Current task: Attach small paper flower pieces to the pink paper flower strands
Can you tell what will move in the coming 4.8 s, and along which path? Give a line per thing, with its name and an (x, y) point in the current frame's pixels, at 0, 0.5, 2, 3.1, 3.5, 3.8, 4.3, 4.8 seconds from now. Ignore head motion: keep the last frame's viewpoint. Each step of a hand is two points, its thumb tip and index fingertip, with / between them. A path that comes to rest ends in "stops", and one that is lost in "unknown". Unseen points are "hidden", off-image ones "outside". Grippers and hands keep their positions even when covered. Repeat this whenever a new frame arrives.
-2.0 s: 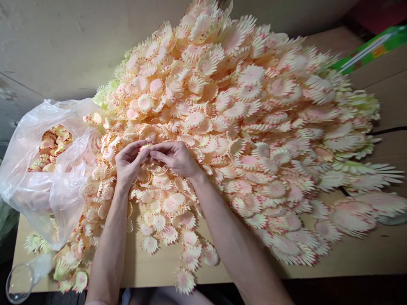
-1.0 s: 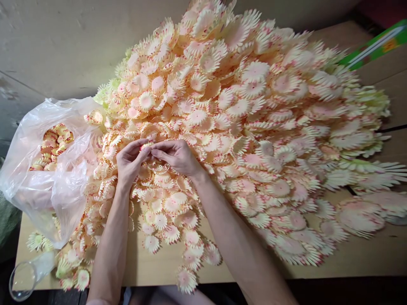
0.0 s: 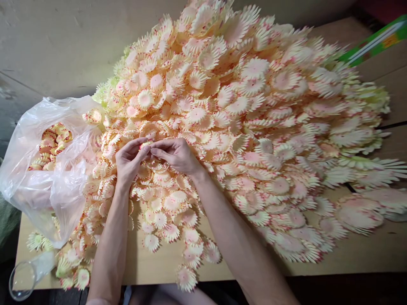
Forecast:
small stack of pink paper flower pieces: (146, 147) (147, 147) (146, 147) (138, 148) (130, 144) (145, 146) (146, 150) (144, 152)
left hand: (150, 147)/(147, 141) (150, 148)/(147, 140) (149, 148)/(146, 141) (134, 139)/(132, 145) (121, 138)/(129, 142) (138, 143)/(134, 139) (148, 148)/(145, 144) (148, 146)/(143, 145)
right hand: (150, 152)/(145, 149) (150, 152)/(146, 150) (150, 152)/(146, 150) (150, 151)/(151, 154) (157, 150)/(153, 154) (152, 148)/(153, 149) (155, 145)/(153, 146) (147, 158)/(147, 150)

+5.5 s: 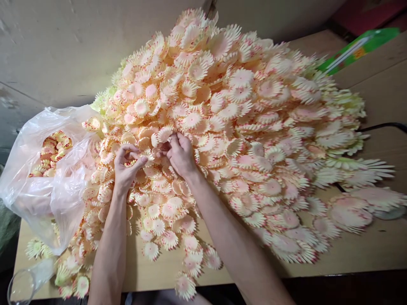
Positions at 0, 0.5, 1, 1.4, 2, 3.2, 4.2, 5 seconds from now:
small stack of pink paper flower pieces: (146, 157) (148, 150) (154, 157) (141, 161) (146, 154) (143, 149) (147, 148) (148, 158)
left hand: (148, 158)/(138, 153) (141, 153)/(138, 139) (154, 162)/(146, 148) (158, 178)/(148, 141) (153, 162)/(146, 145) (147, 156)/(140, 144) (137, 149)/(141, 150) (142, 159)/(142, 158)
right hand: (168, 131)/(166, 141) (158, 143)/(156, 159) (151, 149)/(150, 155) (142, 165)/(145, 158) (149, 152)/(145, 151) (148, 157)/(148, 157) (157, 142)/(159, 146) (155, 145)/(157, 150)

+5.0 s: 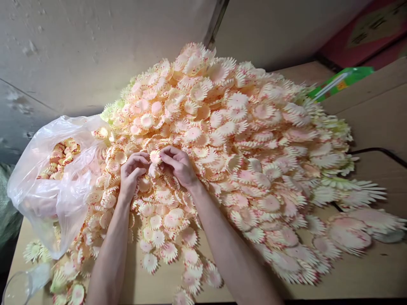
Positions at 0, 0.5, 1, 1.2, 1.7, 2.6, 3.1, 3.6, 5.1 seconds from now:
left hand: (146, 167)/(146, 167) (157, 166)/(149, 170) (156, 167)/(149, 169) (157, 169)/(149, 172) (158, 170)/(152, 167) (150, 162)/(150, 166) (156, 167)/(149, 169) (144, 163)/(147, 172) (156, 167)/(151, 170)
right hand: (159, 155)/(160, 160) (156, 163)/(157, 167) (155, 163)/(156, 167) (154, 163)/(154, 169) (153, 159)/(155, 166) (157, 156)/(156, 164) (156, 158)/(159, 171) (173, 143)/(171, 153) (156, 156)/(159, 165)

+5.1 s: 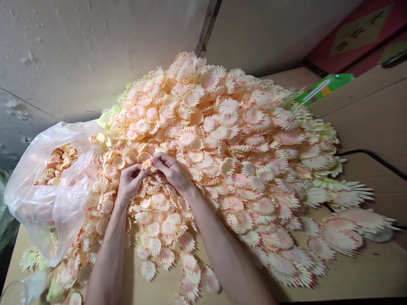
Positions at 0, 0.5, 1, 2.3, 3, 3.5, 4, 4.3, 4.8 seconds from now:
small stack of pink paper flower pieces: (148, 165) (147, 167) (145, 169) (146, 165) (145, 165) (145, 165) (148, 165) (143, 176) (147, 166)
left hand: (152, 171)/(148, 174) (146, 166)/(147, 174) (145, 167)/(141, 175) (150, 168)/(147, 175) (151, 169)/(148, 172) (152, 170)/(150, 172) (152, 168)/(147, 177) (142, 168)/(147, 181) (155, 172)/(146, 175)
right hand: (152, 160)/(156, 168) (157, 154)/(160, 162) (158, 153)/(160, 161) (150, 163)/(149, 170) (150, 161)/(153, 170) (151, 159)/(155, 168) (154, 156)/(156, 164) (158, 152)/(159, 160) (151, 164)/(153, 174)

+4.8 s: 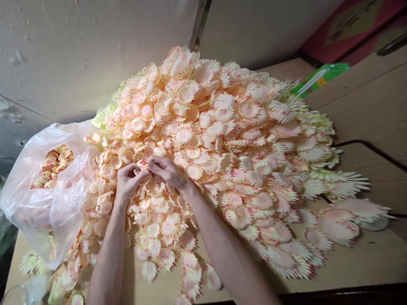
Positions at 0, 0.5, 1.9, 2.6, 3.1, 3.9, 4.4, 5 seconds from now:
left hand: (152, 171)/(143, 174) (152, 171)/(145, 175) (149, 168)/(143, 171) (148, 169)/(146, 174) (149, 171)/(145, 174) (148, 172)/(146, 175) (147, 170)/(146, 173) (141, 165)/(140, 163)
right hand: (147, 164)/(150, 173) (144, 164)/(147, 171) (147, 161)/(151, 167) (146, 164)/(151, 172) (147, 162)/(153, 172) (148, 162)/(154, 171) (149, 160)/(157, 169) (146, 162)/(148, 164)

